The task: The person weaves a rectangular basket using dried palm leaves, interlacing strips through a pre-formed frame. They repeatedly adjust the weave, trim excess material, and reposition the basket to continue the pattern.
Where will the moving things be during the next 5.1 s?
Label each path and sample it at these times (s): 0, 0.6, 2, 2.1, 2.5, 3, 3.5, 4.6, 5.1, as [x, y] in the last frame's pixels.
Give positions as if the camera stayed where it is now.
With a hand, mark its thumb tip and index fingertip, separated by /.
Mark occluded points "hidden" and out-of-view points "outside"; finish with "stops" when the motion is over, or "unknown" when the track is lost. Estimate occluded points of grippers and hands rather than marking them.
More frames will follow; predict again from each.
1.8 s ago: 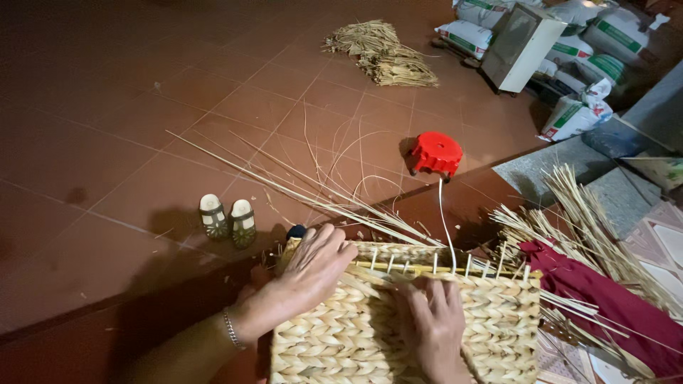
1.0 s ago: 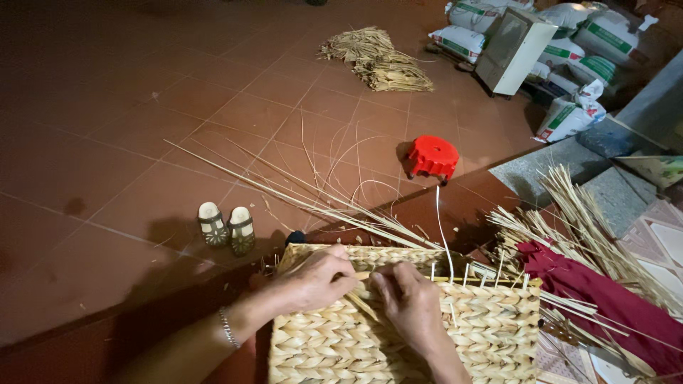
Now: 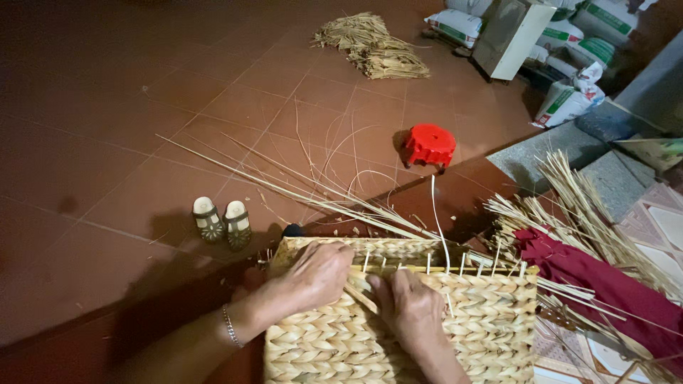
woven rectangular basket: [400, 318] [405, 328] [412, 335] [413, 333] [409, 327] [410, 332] [411, 336] [413, 328] [413, 324]
dried palm leaf strip: [365, 300] [373, 300] [375, 283] [375, 287] [379, 297] [392, 299] [395, 297] [437, 327] [437, 327]
left hand: [335, 268]/[341, 271] [340, 268]/[354, 259] [354, 299]/[359, 292] [356, 290]/[363, 283] [358, 267]/[364, 264] [377, 277]/[385, 279] [397, 304]/[385, 294] [275, 275]/[261, 249] [276, 298]/[278, 278]
right hand: [372, 279]/[388, 283] [387, 307]/[401, 297] [389, 279]/[409, 284] [388, 284]/[407, 289] [395, 288]/[403, 294] [415, 312]/[415, 301] [419, 285]/[426, 289] [550, 324]/[567, 318] [533, 333]/[532, 327]

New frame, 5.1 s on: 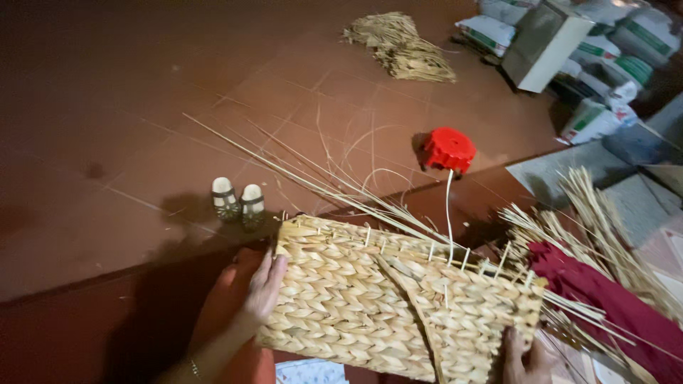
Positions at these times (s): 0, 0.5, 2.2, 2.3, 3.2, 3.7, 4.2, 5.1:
woven rectangular basket: [400, 307] [385, 271] [333, 283] [347, 292] [393, 279] [373, 258] stops
metal scissors: hidden hidden hidden hidden [410, 321] [386, 246] [354, 243] [342, 240]
dried palm leaf strip: [418, 309] [395, 280] [398, 351] [408, 347] [376, 242] stops
left hand: [277, 266]/[280, 250] [276, 233]/[263, 199] [255, 247]/[253, 242] [264, 245]/[263, 239] [304, 230]/[304, 227] [291, 221]/[290, 220] [292, 216]/[289, 215] [296, 219]/[294, 219]
right hand: [515, 332]/[516, 327] [509, 312]/[510, 307] outside outside [396, 337]/[403, 303] [389, 263]/[383, 257] [355, 266]/[361, 227] [345, 251]/[350, 220]

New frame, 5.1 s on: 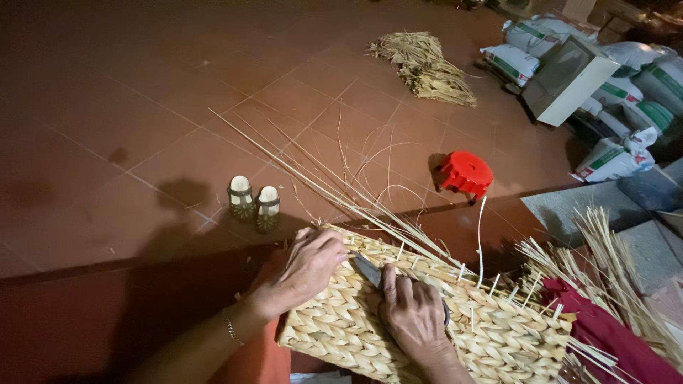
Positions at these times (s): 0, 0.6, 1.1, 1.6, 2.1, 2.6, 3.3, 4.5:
woven rectangular basket: [425, 316] [428, 318] [430, 321] [428, 315] [428, 335] [427, 348] [432, 359] [439, 349]
metal scissors: [384, 284] [384, 283] [381, 283] [365, 362] outside outside outside outside
dried palm leaf strip: [448, 310] [448, 310] [448, 310] [448, 310] [456, 348] [476, 382] outside [450, 322]
left hand: [343, 258]/[341, 258] [347, 259]/[344, 256] [346, 257]/[342, 258] [313, 242]/[312, 224] [330, 241]/[330, 237] [363, 264]/[362, 259] [370, 267]/[371, 260] [421, 285]/[411, 281]
right hand: [383, 293]/[394, 263] [388, 288]/[394, 262] [371, 300]/[392, 262] [370, 363]/[363, 331] outside outside outside [457, 319]/[468, 324]

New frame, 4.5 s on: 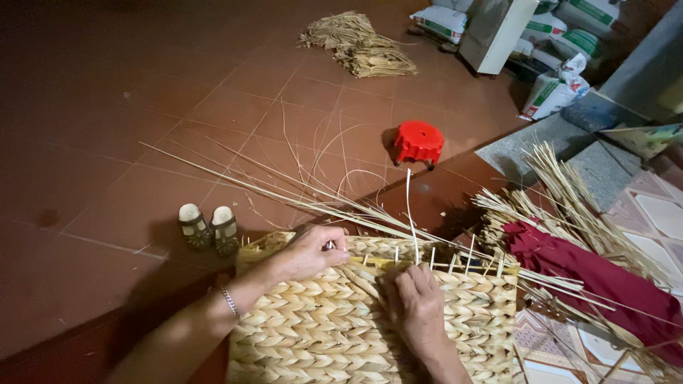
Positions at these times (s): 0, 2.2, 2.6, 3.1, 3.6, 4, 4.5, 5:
woven rectangular basket: [374, 315] [331, 311] [360, 328] [362, 314] [359, 315] stops
dried palm leaf strip: [365, 286] outside [437, 365] [343, 282] [332, 279] [344, 279] [365, 271] [368, 295]
dried palm leaf strip: hidden hidden outside [439, 330] [434, 324] [438, 335] [426, 340] [416, 345]
left hand: [349, 256]/[339, 255] [262, 265]/[284, 260] [327, 270]/[329, 263] [333, 264]/[327, 262] [332, 261]/[334, 262] [327, 245]/[344, 242] [339, 266]/[354, 255] [350, 269]/[343, 262]
right hand: [383, 280]/[392, 281] outside [519, 383]/[521, 381] [361, 264]/[370, 265] [346, 261]/[356, 264] [356, 287]/[371, 270] [392, 289]/[379, 274] [370, 261]/[375, 258]

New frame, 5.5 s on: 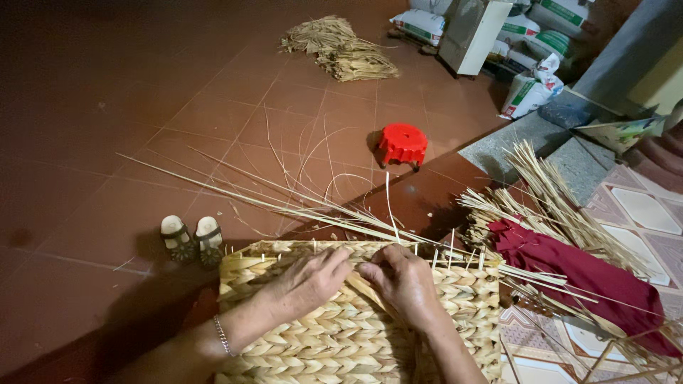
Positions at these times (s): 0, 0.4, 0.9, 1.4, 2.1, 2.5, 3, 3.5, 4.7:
woven rectangular basket: [359, 320] [360, 319] [355, 329] [354, 332] [351, 327] [355, 322] [355, 311] [350, 301] [351, 295]
dried palm leaf strip: [369, 293] [353, 290] [390, 320] [376, 322] [387, 340] [414, 326] [390, 310] [342, 298] [355, 259]
dried palm leaf strip: [417, 343] [411, 321] [405, 297] [431, 322] [430, 318] [425, 312] [370, 289] [355, 298] [362, 283]
left hand: [333, 273]/[338, 270] [330, 264]/[338, 265] [343, 261]/[338, 265] [347, 269]/[349, 270] [343, 269]/[355, 272] [353, 292]/[359, 286] [344, 301]/[350, 289] [318, 251]/[328, 246] [347, 236]/[339, 236]
right hand: [363, 268]/[377, 265] [361, 279]/[375, 287] [427, 305]/[430, 300] [397, 362]/[396, 339] outside [476, 356]/[475, 343] [375, 295]/[385, 284] [348, 289]/[355, 271] [358, 290]/[377, 273]

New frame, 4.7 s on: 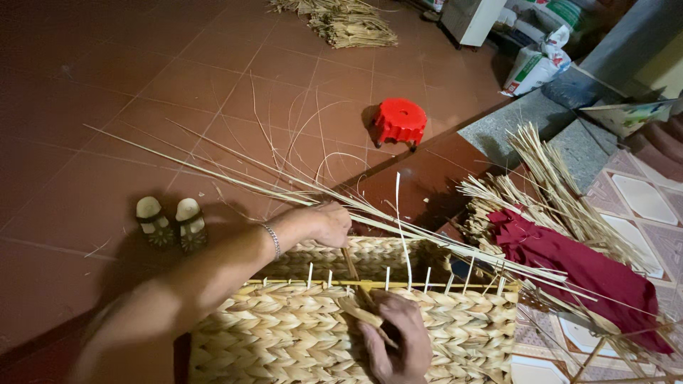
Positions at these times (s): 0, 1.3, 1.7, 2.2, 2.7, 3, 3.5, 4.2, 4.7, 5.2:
dried palm leaf strip: [354, 275] [371, 300] [361, 281] [362, 281] [363, 282] [356, 272] [356, 287] stops
left hand: [344, 242]/[335, 241] [350, 282]/[364, 280] [347, 281]/[362, 277] [348, 283]/[359, 278] [359, 267]/[356, 270] [379, 260]/[383, 261] [369, 277]/[353, 280] [378, 273]/[370, 276] [378, 280]/[386, 278] [391, 282]/[386, 280]
right hand: [359, 322]/[382, 306] [371, 307]/[393, 282] [365, 293]/[371, 282] [357, 296]/[360, 282] [363, 313]/[380, 300] [351, 308]/[355, 293] [358, 320]/[359, 304] [363, 324]/[362, 304] [355, 324]/[358, 302] [366, 347]/[378, 335]

